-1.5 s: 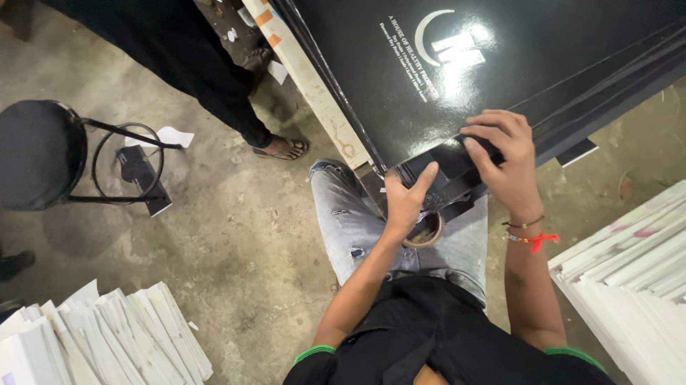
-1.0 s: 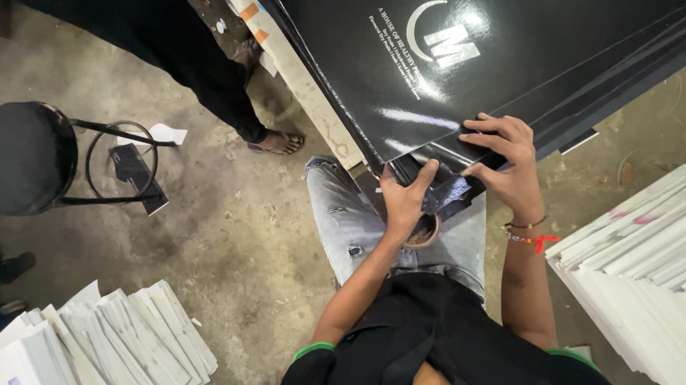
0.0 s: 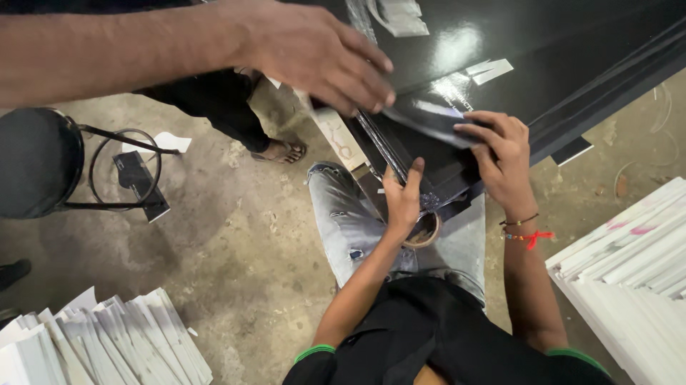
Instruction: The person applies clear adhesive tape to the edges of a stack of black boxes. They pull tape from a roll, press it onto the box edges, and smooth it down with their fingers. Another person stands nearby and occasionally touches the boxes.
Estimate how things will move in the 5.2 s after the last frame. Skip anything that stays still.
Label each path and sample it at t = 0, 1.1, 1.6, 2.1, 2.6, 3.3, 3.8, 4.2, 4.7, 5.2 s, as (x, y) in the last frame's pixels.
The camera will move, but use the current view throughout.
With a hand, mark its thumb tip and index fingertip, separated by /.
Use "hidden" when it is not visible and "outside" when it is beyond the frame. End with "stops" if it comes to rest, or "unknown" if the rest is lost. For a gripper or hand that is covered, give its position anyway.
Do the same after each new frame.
glossy black printed sheet: (514, 80) (464, 49) (464, 49) (464, 49) hidden hidden hidden hidden hidden hidden
glossy black printed sheet: hidden (449, 155) (444, 149) (490, 99) (483, 58) (463, 61) (464, 49) (464, 49) (464, 49) hidden
glossy black printed sheet: hidden hidden hidden hidden hidden hidden (439, 155) (443, 148) (492, 101) (491, 54)
left hand: (420, 160)/(417, 166) (422, 163)/(419, 160) (420, 162)/(418, 164) (406, 161)/(415, 163) (415, 170)/(416, 166) (412, 168)/(411, 159) (420, 164)/(418, 160) (425, 161)/(419, 158) (406, 162)/(413, 160) (411, 160)/(413, 164)
right hand: (475, 146)/(461, 128) (458, 163)/(464, 141) (461, 163)/(466, 142) (465, 152)/(465, 140) (469, 136)/(465, 131) (400, 149)/(396, 128) (460, 152)/(458, 144) (447, 177)/(460, 141) (451, 160)/(455, 144) (473, 124)/(464, 112)

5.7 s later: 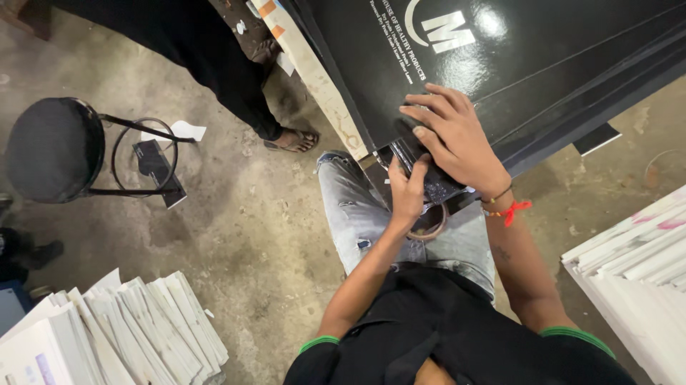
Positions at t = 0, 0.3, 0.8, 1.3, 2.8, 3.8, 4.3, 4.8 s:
glossy black printed sheet: hidden (453, 144) (457, 139) (479, 119) (483, 40) (483, 40) (483, 40) hidden
glossy black printed sheet: hidden hidden hidden hidden hidden (508, 97) (518, 63) (490, 34)
left hand: (424, 159)/(423, 148) (432, 156)/(428, 153) (440, 152)/(434, 149) (443, 151)/(435, 148) (425, 154)/(427, 144) (425, 149)/(427, 150) (423, 146)/(425, 148) (420, 150)/(422, 140)
right hand: (419, 131)/(403, 112) (475, 133)/(471, 124) (460, 173)/(476, 130) (464, 170)/(477, 129) (434, 135)/(429, 126) (466, 138)/(468, 136) (470, 132)/(457, 113) (396, 128)/(387, 98)

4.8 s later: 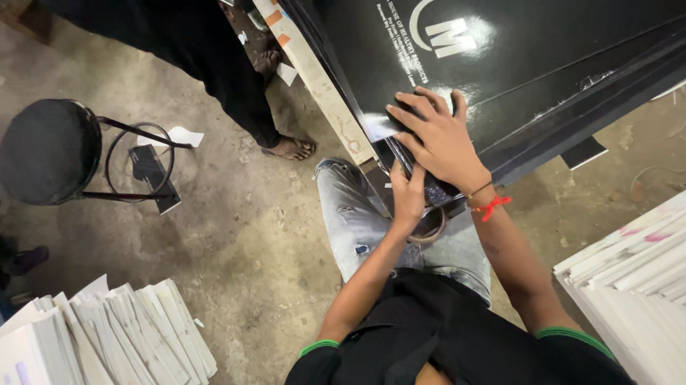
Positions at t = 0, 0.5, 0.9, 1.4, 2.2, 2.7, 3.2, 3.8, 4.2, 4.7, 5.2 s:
glossy black printed sheet: hidden (439, 142) (457, 136) (501, 109) (508, 55) (503, 43) outside outside outside outside hidden
glossy black printed sheet: hidden hidden hidden hidden hidden hidden hidden (454, 139) (505, 100) (528, 61) (499, 10)
left hand: (422, 158)/(424, 149) (437, 160)/(430, 149) (439, 162)/(432, 153) (422, 160)/(426, 164) (423, 156)/(427, 156) (426, 161)/(428, 152) (430, 161)/(427, 150) (430, 157)/(424, 150) (399, 159)/(408, 153) (423, 160)/(425, 153) (426, 163)/(421, 151)
right hand: (401, 135)/(393, 106) (455, 145)/(456, 125) (463, 166)/(471, 139) (467, 145)/(473, 143) (479, 123)/(482, 119) (417, 130)/(418, 105) (457, 143)/(453, 132) (455, 171)/(465, 134) (461, 151)/(467, 135) (468, 144)/(471, 134) (461, 116)/(449, 95)

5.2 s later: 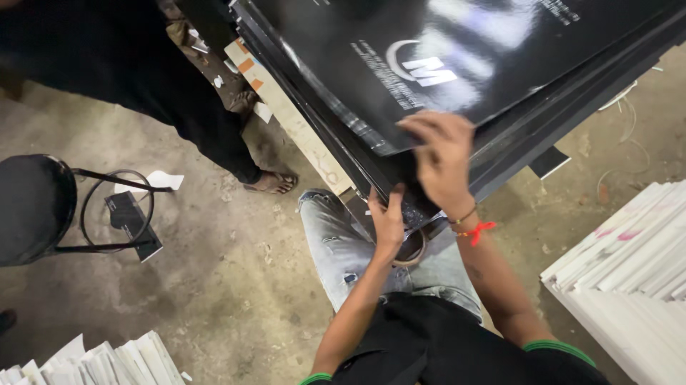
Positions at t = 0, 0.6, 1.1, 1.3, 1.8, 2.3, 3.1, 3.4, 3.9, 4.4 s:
glossy black printed sheet: hidden (417, 170) (422, 165) (438, 150) (421, 161) (476, 85) (428, 53) stops
glossy black printed sheet: hidden hidden hidden hidden hidden hidden hidden hidden (406, 168) (455, 124)
left hand: (399, 187)/(393, 175) (408, 185)/(402, 174) (401, 181)/(401, 178) (382, 186)/(387, 181) (395, 181)/(401, 181) (390, 183)/(387, 175) (404, 188)/(396, 175) (411, 184)/(400, 172) (412, 180)/(404, 174) (399, 185)/(403, 182)
right hand: (420, 144)/(405, 126) (440, 168)/(437, 163) (431, 186)/(436, 164) (433, 169)/(437, 166) (444, 175)/(431, 150) (423, 167)/(410, 145) (408, 177)/(408, 144) (420, 204)/(418, 160) (418, 198)/(416, 158) (430, 177)/(419, 159)

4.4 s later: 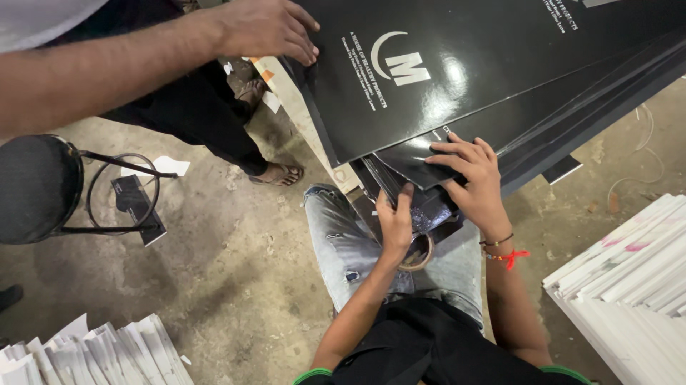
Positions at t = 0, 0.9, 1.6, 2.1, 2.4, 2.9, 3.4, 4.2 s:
glossy black printed sheet: (472, 126) (442, 61) (446, 77) (446, 77) (446, 77) hidden hidden hidden
glossy black printed sheet: hidden hidden (428, 173) (432, 173) (467, 141) (482, 96) (468, 92) (420, 67)
left hand: (409, 185)/(412, 182) (411, 188)/(402, 173) (420, 184)/(413, 177) (416, 193)/(411, 182) (418, 187)/(410, 180) (416, 186)/(407, 183) (414, 190)/(412, 185) (421, 195)/(417, 183)
right hand: (441, 179)/(431, 161) (369, 170)/(363, 144) (435, 197)/(437, 165) (435, 198)/(437, 164) (430, 203)/(435, 163) (425, 199)/(434, 166) (451, 180)/(439, 163) (424, 161)/(417, 153)

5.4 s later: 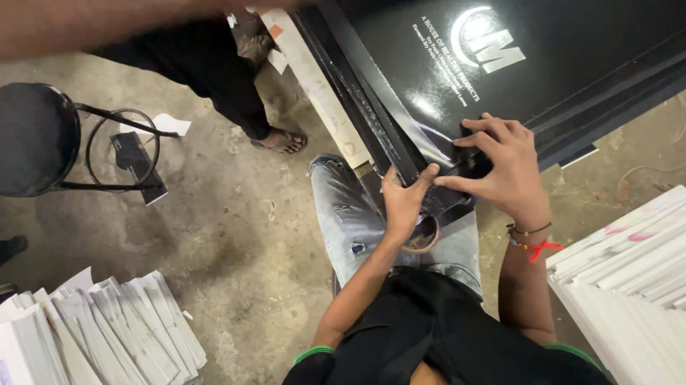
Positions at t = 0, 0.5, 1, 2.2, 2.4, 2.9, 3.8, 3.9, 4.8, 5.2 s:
glossy black printed sheet: (509, 59) (518, 60) (504, 46) (480, 24) (480, 24) hidden hidden hidden hidden hidden
glossy black printed sheet: hidden hidden hidden (518, 95) (524, 74) (513, 57) (484, 46) (484, 46) (484, 46) hidden
glossy black printed sheet: hidden hidden hidden hidden hidden hidden (449, 148) (449, 148) (523, 94) (521, 52)
left hand: (434, 166)/(427, 167) (428, 162)/(428, 159) (421, 161)/(426, 165) (427, 163)/(425, 164) (426, 163)/(424, 162) (430, 165)/(425, 159) (437, 167)/(432, 158) (437, 166)/(432, 161) (432, 161)/(429, 159) (429, 162)/(427, 159)
right hand: (443, 180)/(461, 144) (457, 144)/(462, 141) (458, 105)/(441, 110) (460, 153)/(463, 142) (464, 151)/(463, 143) (472, 145)/(464, 129) (456, 154)/(456, 136) (459, 175)/(459, 149) (466, 139)/(468, 135) (467, 141)/(458, 124)

